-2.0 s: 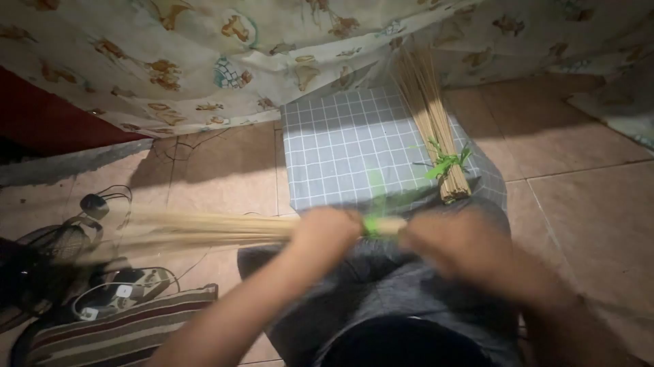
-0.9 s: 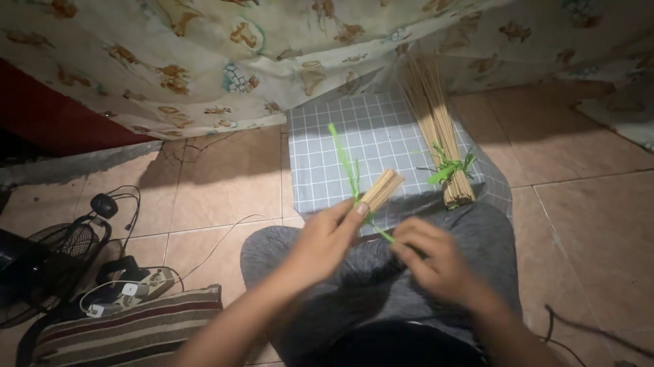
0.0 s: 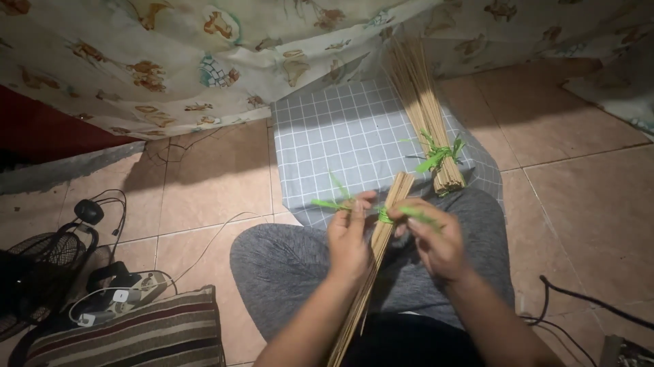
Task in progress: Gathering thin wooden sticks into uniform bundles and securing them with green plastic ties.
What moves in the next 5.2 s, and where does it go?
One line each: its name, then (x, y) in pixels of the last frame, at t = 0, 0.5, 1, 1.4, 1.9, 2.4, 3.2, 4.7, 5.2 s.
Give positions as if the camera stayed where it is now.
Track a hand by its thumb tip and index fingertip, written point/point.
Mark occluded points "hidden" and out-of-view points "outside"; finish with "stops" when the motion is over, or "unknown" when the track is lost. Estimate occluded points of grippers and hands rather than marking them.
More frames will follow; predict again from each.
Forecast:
bundle of thin wooden sticks: (371, 270) (365, 267) (356, 274) (355, 277) (365, 281) (351, 275) (356, 268) (349, 270) (342, 263)
green plastic tie: (385, 215) (367, 212) (382, 223) (378, 231) (410, 223) (412, 191) (387, 190) (383, 203) (366, 198)
left hand: (358, 202)/(373, 210) (387, 214)/(393, 206) (376, 206)/(378, 171) (371, 208)/(368, 216) (391, 226)/(403, 222) (386, 214)/(383, 213) (373, 195)/(374, 188) (379, 206)/(382, 202) (339, 195)/(344, 192)
right hand: (410, 218)/(393, 215) (380, 215)/(376, 209) (379, 212)/(377, 203) (381, 214)/(382, 214) (406, 226)/(400, 207) (394, 190)/(392, 200) (375, 185)/(376, 184) (395, 200)/(391, 212) (389, 207)/(395, 229)

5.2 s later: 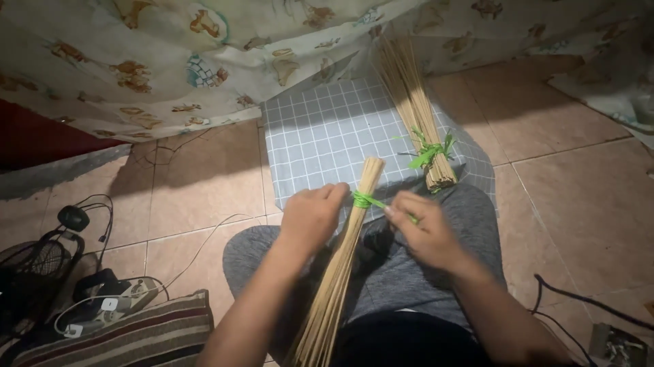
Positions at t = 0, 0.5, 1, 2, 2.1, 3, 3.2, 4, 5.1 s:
bundle of thin wooden sticks: (340, 265) (338, 268) (354, 248) (388, 120) (395, 118) (393, 115) (393, 114) (322, 153) (282, 164)
green plastic tie: (363, 199) (363, 202) (422, 170) (401, 161) (405, 156) (401, 157) (402, 159) (337, 207) (279, 219)
left hand: (335, 196)/(340, 193) (349, 209)/(348, 203) (293, 198)/(300, 184) (265, 205)/(256, 209) (263, 204)/(256, 208) (258, 195)/(253, 211) (263, 201)/(252, 200) (346, 186)/(329, 172) (261, 198)/(261, 178)
right hand: (386, 207)/(392, 229) (406, 217)/(407, 194) (432, 157)/(426, 154) (406, 184)/(403, 168) (409, 176)/(407, 166) (404, 183)/(399, 172) (404, 179)/(404, 160) (395, 203)/(398, 182) (425, 170)/(436, 142)

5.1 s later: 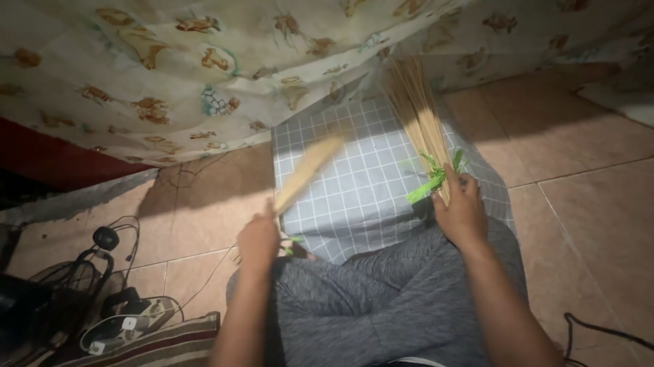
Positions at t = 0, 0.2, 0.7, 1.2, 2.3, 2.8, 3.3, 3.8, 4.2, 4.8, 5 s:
bundle of thin wooden sticks: (291, 189) (261, 181) (256, 174) (314, 189) (247, 188) (324, 175) (373, 160) (403, 148) stops
bundle of thin wooden sticks: (424, 135) (424, 135) (424, 135) (424, 135) (424, 135) (424, 135) (424, 135) (424, 135) (417, 148) (294, 145) (270, 146)
green plastic tie: (289, 244) (275, 233) (272, 230) (295, 239) (269, 226) (336, 214) (398, 203) (414, 184) stops
green plastic tie: (433, 180) (433, 180) (433, 180) (433, 180) (433, 180) (433, 180) (433, 180) (433, 180) (436, 209) (358, 221) (350, 216)
left hand: (270, 224)/(270, 203) (252, 223)/(242, 201) (246, 217)/(238, 196) (288, 222)/(279, 204) (249, 206)/(237, 213) (323, 206)/(315, 186) (389, 195)/(367, 169) (384, 198)/(372, 186) (360, 215)/(359, 204) (347, 172)/(348, 171) (335, 174)/(327, 181)
right hand: (435, 198)/(447, 168) (434, 198)/(446, 167) (434, 198)/(447, 169) (435, 198)/(448, 168) (434, 196)/(453, 167) (435, 199)/(453, 169) (442, 198)/(458, 176) (440, 199)/(456, 173) (445, 228)/(451, 198) (406, 215)/(386, 220) (365, 253)/(378, 213)

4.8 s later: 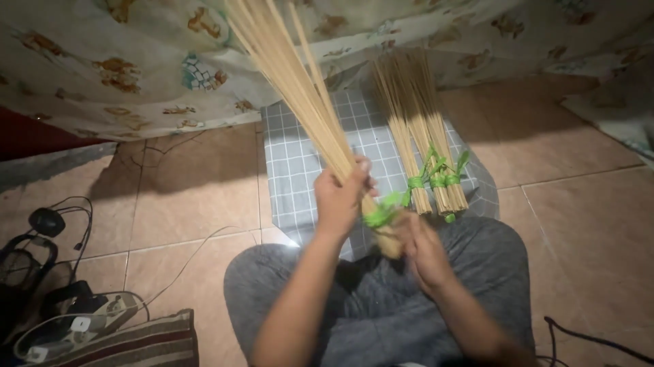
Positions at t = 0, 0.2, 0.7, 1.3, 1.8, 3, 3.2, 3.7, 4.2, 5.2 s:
bundle of thin wooden sticks: (315, 127) (283, 127) (290, 138) (293, 139) (298, 143) (252, 143) (267, 132) (255, 134) (200, 172) (320, 154)
green plastic tie: (379, 215) (366, 209) (358, 210) (359, 210) (360, 210) (350, 201) (358, 207) (356, 204) (381, 198) (389, 143)
left hand: (365, 162)/(363, 161) (349, 163)/(336, 170) (344, 162)/(342, 172) (341, 168)/(340, 179) (342, 168)/(341, 179) (304, 156)/(316, 175) (330, 167)/(345, 174) (332, 157)/(344, 172) (245, 158)/(269, 173) (346, 170)/(335, 169)
right hand: (416, 210)/(393, 214) (368, 247)/(382, 206) (381, 215)/(376, 190) (371, 210)/(369, 210) (372, 216)/(368, 209) (427, 175)/(408, 157) (394, 174)/(393, 156) (332, 220)/(324, 202) (375, 211)/(375, 204) (344, 216)/(345, 193)

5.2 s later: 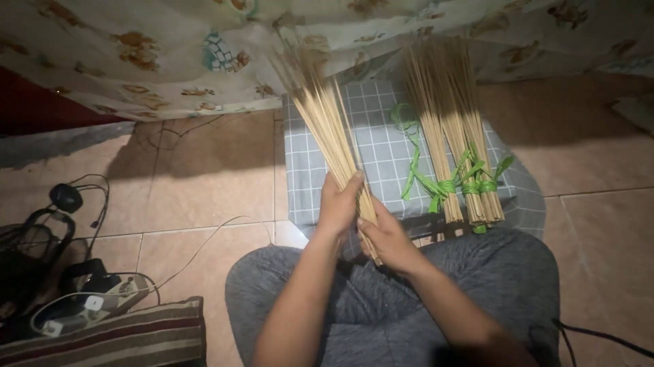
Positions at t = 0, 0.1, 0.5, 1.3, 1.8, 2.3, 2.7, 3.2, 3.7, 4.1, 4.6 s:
bundle of thin wooden sticks: (433, 141) (433, 141) (433, 141) (433, 141) (433, 141) (433, 141) (431, 141) (464, 136) (332, 148) (321, 151) (315, 153)
green plastic tie: (446, 188) (446, 188) (446, 188) (446, 188) (446, 188) (446, 188) (429, 207) (482, 223) (400, 238) (384, 240) (382, 240)
left hand: (364, 172)/(351, 169) (362, 172)/(350, 169) (349, 171)/(327, 158) (356, 205)/(323, 164) (355, 202)/(327, 169) (357, 201)/(332, 167) (362, 193)/(337, 164) (375, 179)/(363, 157) (395, 182)/(400, 184) (371, 181)/(376, 179) (366, 179)/(370, 179)
right hand: (358, 221)/(360, 195) (356, 220)/(361, 190) (365, 215)/(392, 176) (391, 239)/(382, 229) (390, 235)/(387, 232) (410, 228)/(411, 226) (435, 189)/(453, 163) (488, 208)/(498, 181) (421, 210)/(399, 205) (393, 249)/(392, 232) (394, 240)/(391, 236)

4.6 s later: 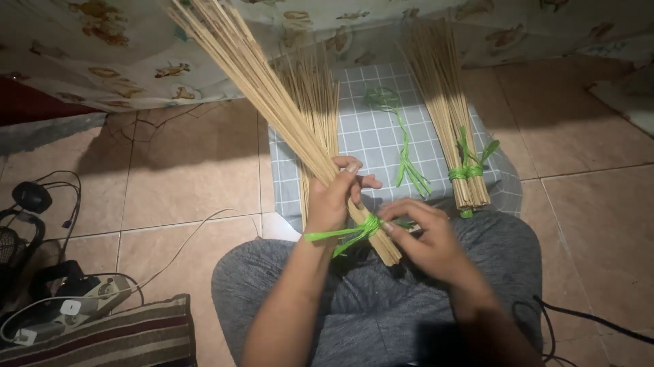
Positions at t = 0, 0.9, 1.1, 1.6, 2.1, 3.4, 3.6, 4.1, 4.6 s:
bundle of thin wooden sticks: (298, 138) (280, 135) (279, 132) (265, 138) (270, 135) (304, 142) (315, 142) (285, 137) (295, 130)
green plastic tie: (370, 225) (365, 221) (358, 221) (347, 215) (384, 224) (413, 123) stops
left hand: (353, 164)/(356, 164) (345, 162)/(349, 162) (347, 164)/(350, 165) (307, 149)/(319, 148) (353, 164)/(363, 171) (341, 164)/(335, 161) (338, 167)/(335, 166) (298, 158)/(285, 149) (308, 155)/(286, 138)
right hand: (381, 224)/(378, 220) (376, 224)/(377, 221) (371, 228)/(370, 218) (480, 199)/(436, 241) (354, 239)/(353, 192) (336, 241)/(330, 216) (338, 235)/(337, 225) (354, 225)/(357, 204) (349, 215)/(347, 207)

